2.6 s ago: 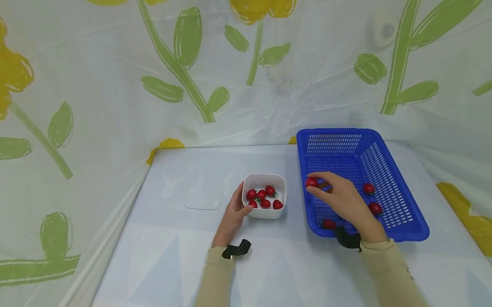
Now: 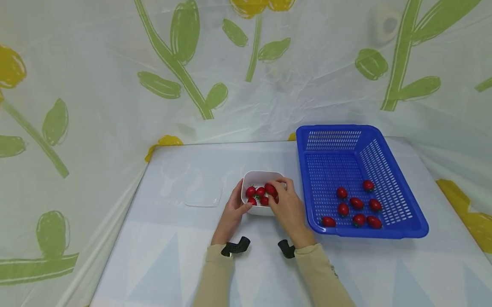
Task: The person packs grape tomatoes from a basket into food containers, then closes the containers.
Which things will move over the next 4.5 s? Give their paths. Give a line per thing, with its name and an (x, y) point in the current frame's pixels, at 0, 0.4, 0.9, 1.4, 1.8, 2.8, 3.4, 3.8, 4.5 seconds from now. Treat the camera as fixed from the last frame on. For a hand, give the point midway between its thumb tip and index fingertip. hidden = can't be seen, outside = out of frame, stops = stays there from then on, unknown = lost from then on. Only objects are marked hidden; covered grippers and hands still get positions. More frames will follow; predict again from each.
red grape tomato: (342, 193) (342, 193) (342, 193) (342, 193) (342, 193) (342, 193) (342, 193) (344, 192) (355, 183)
right hand: (268, 190) (268, 190) (268, 188) (260, 195) (265, 197) (314, 185) (336, 191) (340, 193) (347, 187)

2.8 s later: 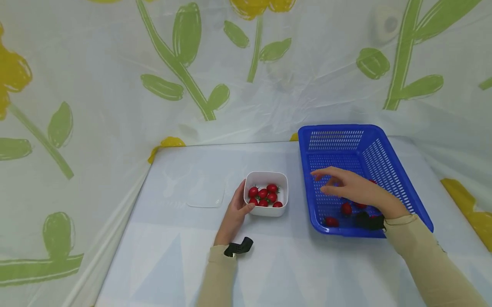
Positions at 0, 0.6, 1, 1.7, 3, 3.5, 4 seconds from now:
red grape tomato: (345, 193) (345, 193) (347, 191) (358, 183) (355, 179) (344, 182) (333, 188)
right hand: (315, 184) (338, 191) (342, 193) (350, 187) (350, 180) (339, 183) (328, 188)

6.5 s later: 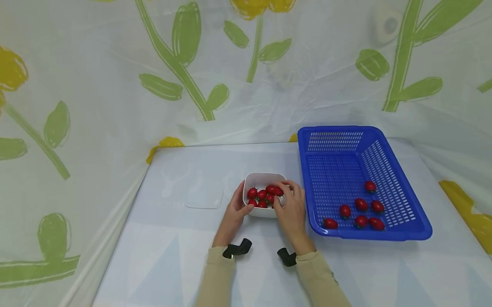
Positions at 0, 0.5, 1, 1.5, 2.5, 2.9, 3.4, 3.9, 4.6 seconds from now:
red grape tomato: (331, 223) (331, 223) (331, 223) (331, 223) (331, 223) (331, 223) (331, 223) (331, 223) (323, 215)
right hand: (274, 191) (274, 193) (270, 194) (266, 192) (296, 198) (319, 201) (326, 214) (325, 217) (322, 220)

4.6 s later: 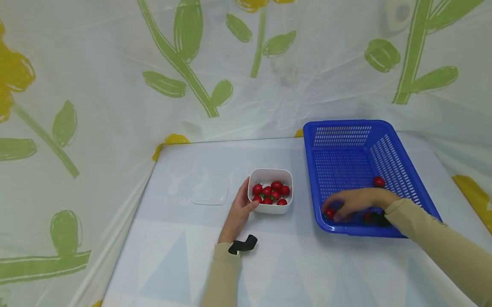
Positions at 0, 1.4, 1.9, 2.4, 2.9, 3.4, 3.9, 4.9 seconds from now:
red grape tomato: (330, 212) (333, 197) (332, 192) (329, 190) (315, 196) (297, 195) (290, 192) (277, 193)
right hand: (329, 218) (326, 202) (325, 191) (323, 190) (309, 193) (292, 196) (285, 190) (273, 192)

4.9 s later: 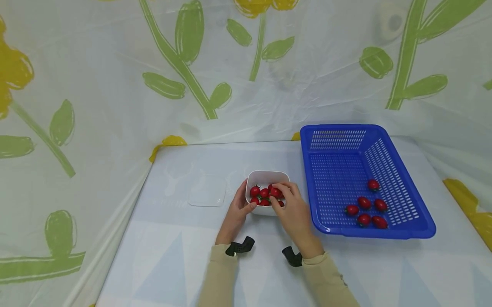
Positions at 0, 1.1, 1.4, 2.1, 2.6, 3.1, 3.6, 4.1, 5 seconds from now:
red grape tomato: (275, 194) (274, 198) (273, 199) (271, 203) stops
right hand: (271, 192) (269, 198) (267, 199) (264, 206) (288, 207) (323, 196) (341, 204) (347, 206) (342, 207)

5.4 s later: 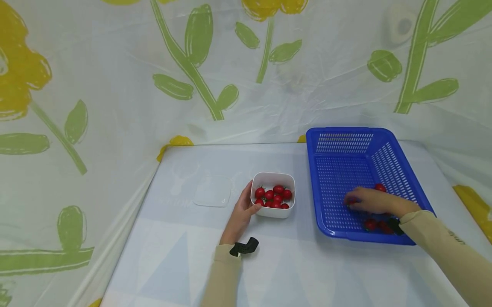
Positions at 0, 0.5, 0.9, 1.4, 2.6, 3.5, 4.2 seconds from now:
red grape tomato: (351, 203) (351, 198) (351, 196) (344, 188) (311, 183) (282, 184) (275, 183)
right hand: (347, 209) (346, 204) (346, 202) (338, 190) (308, 182) (277, 183) (270, 183)

